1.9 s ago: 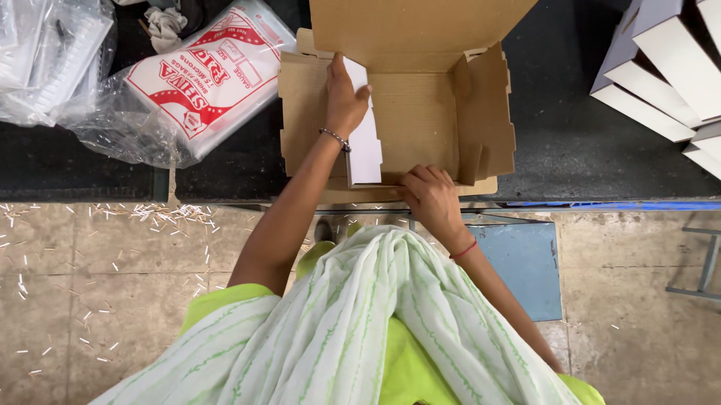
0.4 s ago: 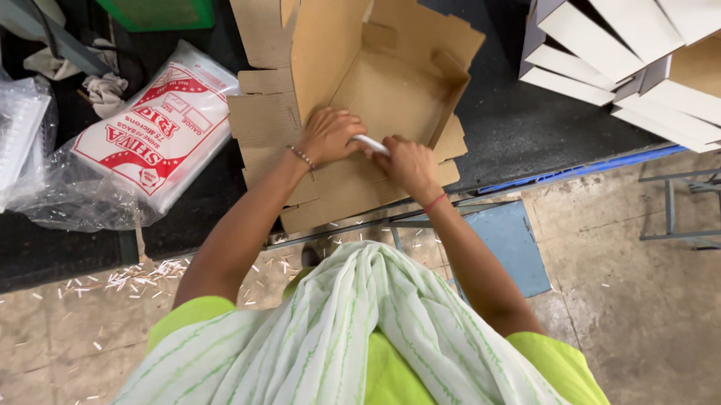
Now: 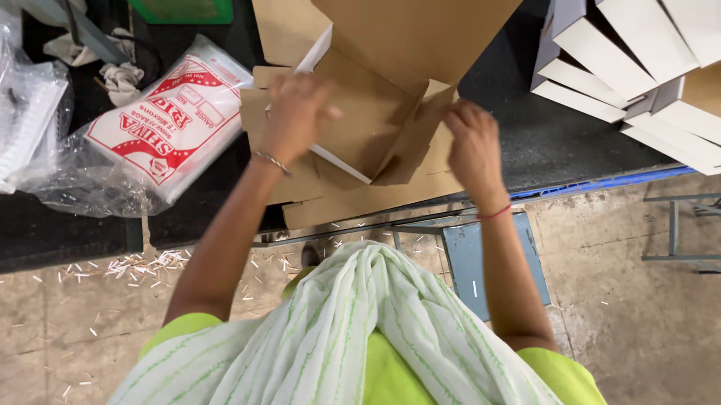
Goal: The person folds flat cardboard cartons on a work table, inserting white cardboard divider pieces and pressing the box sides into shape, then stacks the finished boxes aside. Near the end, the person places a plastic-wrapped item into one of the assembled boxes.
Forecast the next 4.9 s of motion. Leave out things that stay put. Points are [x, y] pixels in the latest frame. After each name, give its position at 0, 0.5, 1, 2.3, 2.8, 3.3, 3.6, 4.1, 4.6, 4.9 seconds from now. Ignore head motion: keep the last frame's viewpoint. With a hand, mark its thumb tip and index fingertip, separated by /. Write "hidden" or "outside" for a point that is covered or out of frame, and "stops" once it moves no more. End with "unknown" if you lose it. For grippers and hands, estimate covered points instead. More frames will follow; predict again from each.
brown and white cardboard carton: [366, 101] [392, 99] [390, 94] [382, 109] [415, 102] [424, 105] [498, 169] outside outside outside
left hand: [333, 115]/[330, 90] [372, 157]/[362, 154] [381, 163]/[375, 159] [399, 173]/[383, 169] [445, 185]/[434, 137] [382, 151]/[379, 132] [359, 163]/[357, 150] [401, 172]/[403, 162] [361, 204]/[356, 193] [328, 201]/[288, 193]
right hand: [459, 138]/[438, 111] [447, 161]/[438, 136] [438, 146]/[427, 142] [402, 170]/[411, 151] [469, 127]/[475, 104] [424, 191]/[422, 183] [532, 259]/[520, 245] outside outside outside

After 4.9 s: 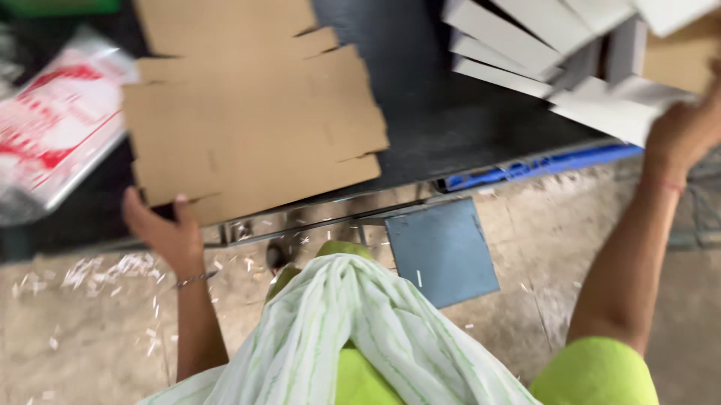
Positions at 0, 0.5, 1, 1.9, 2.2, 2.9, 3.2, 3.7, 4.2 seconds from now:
brown and white cardboard carton: [254, 113] [256, 119] [245, 105] [253, 102] [263, 102] [266, 100] [266, 101] [254, 107] [240, 119]
left hand: [183, 194]/[130, 187] [166, 188]/[128, 181] [133, 186]/[118, 171] [262, 163]/[242, 130] [188, 71]/[184, 79] [235, 91]/[217, 65] [233, 66]/[226, 67] [141, 24]/[171, 35] [231, 233]/[218, 204]
right hand: [683, 115]/[708, 67] [371, 130]/[387, 106] [388, 125]/[389, 101] [290, 134]/[295, 123] [310, 52]/[309, 57] [288, 90]/[301, 61] [279, 62]/[293, 61] [330, 45]/[314, 55] [302, 226]/[307, 206]

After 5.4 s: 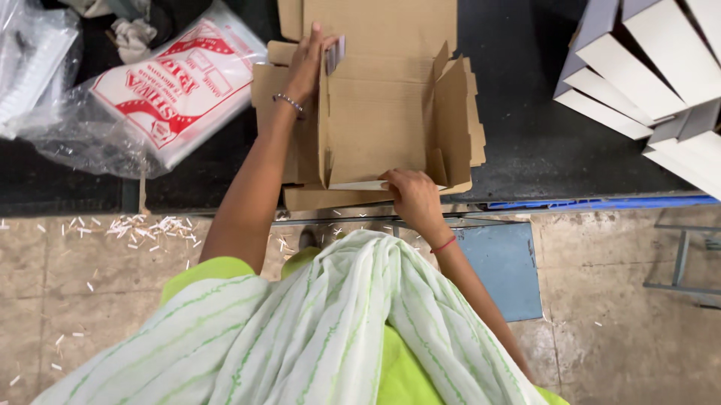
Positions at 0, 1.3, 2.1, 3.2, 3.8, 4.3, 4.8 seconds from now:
brown and white cardboard carton: [381, 113] [386, 116] [419, 89] [381, 89] [393, 91] [395, 85] [390, 77]
left hand: [320, 11]/[343, 28] [354, 93]/[320, 55] [405, 169]/[396, 143] [328, 89]/[324, 56] [372, 141]/[361, 129] [391, 156]/[379, 157] [384, 126]/[386, 116]
right hand: [391, 186]/[383, 179] [375, 195]/[382, 189] [419, 167]/[421, 152] [461, 140]/[443, 110] [447, 157]/[444, 132] [452, 137]/[441, 131] [434, 120]/[423, 107]

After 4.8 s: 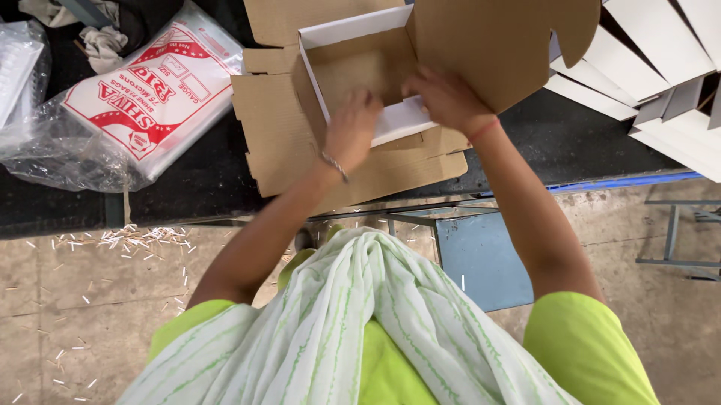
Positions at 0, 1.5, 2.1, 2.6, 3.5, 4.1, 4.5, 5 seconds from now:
brown and white cardboard carton: [377, 68] [370, 89] [477, 232] [485, 255] stops
brown and white cardboard carton: [282, 129] [282, 129] [282, 129] [282, 129] [307, 101] [305, 104] [308, 106] [308, 94]
left hand: [374, 118]/[376, 108] [374, 126]/[368, 100] [289, 149]/[286, 139] [252, 147]/[233, 127] [201, 126]/[183, 108] [207, 137]/[188, 116] [213, 145]/[188, 121] [229, 143]/[190, 120]
right hand: [424, 109]/[412, 96] [382, 173]/[385, 164] [445, 277]/[439, 257] [418, 283]/[425, 266] [336, 220]/[331, 180] [350, 165]/[352, 151] [406, 133]/[432, 116] [433, 126]/[440, 107]

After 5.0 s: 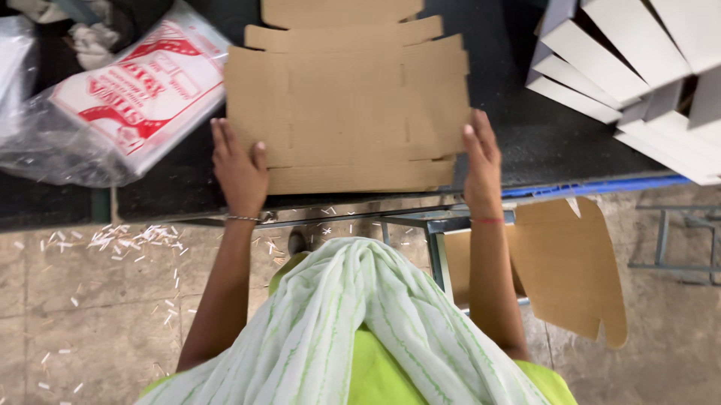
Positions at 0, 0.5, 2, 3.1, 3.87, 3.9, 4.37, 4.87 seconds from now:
brown and white cardboard carton: [347, 96] [360, 97] [347, 86] [355, 94] [356, 102] [356, 104] [353, 107] [352, 114]
left hand: [259, 144]/[222, 120] [252, 148]/[224, 128] [248, 133]/[246, 112] [307, 51]/[275, 48] [324, 76]/[321, 55] [325, 75]/[322, 55] [291, 3]/[302, 41] [261, 28]/[271, 23]
right hand: [470, 131]/[475, 112] [458, 141]/[465, 125] [460, 134]/[456, 121] [417, 59]/[408, 69] [386, 86]/[392, 68] [383, 83]/[390, 67] [419, 28]/[407, 59] [463, 57]/[436, 63]

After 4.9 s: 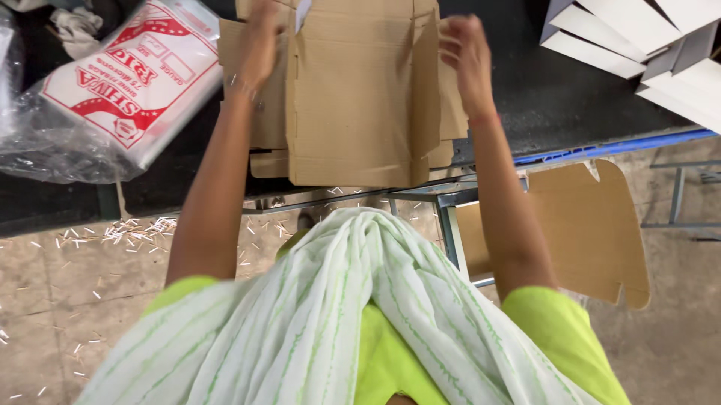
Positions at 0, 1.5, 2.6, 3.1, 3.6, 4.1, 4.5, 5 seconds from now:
brown and white cardboard carton: [355, 90] [357, 65] [360, 74] [366, 78] [367, 81] [374, 81] [369, 85] [390, 47]
left hand: [254, 1]/outside outside [302, 27]/[302, 19] [309, 48]/[304, 37] [312, 61]/[308, 46] [331, 73]/[303, 42] [317, 81]/[294, 38] [334, 91]/[303, 71]
right hand: [474, 18]/[444, 27] [379, 147]/[369, 141] [380, 148]/[370, 140] [353, 163]/[327, 136] [355, 177]/[324, 105] [342, 177]/[332, 130] [372, 174]/[371, 170] [386, 127]/[381, 111]

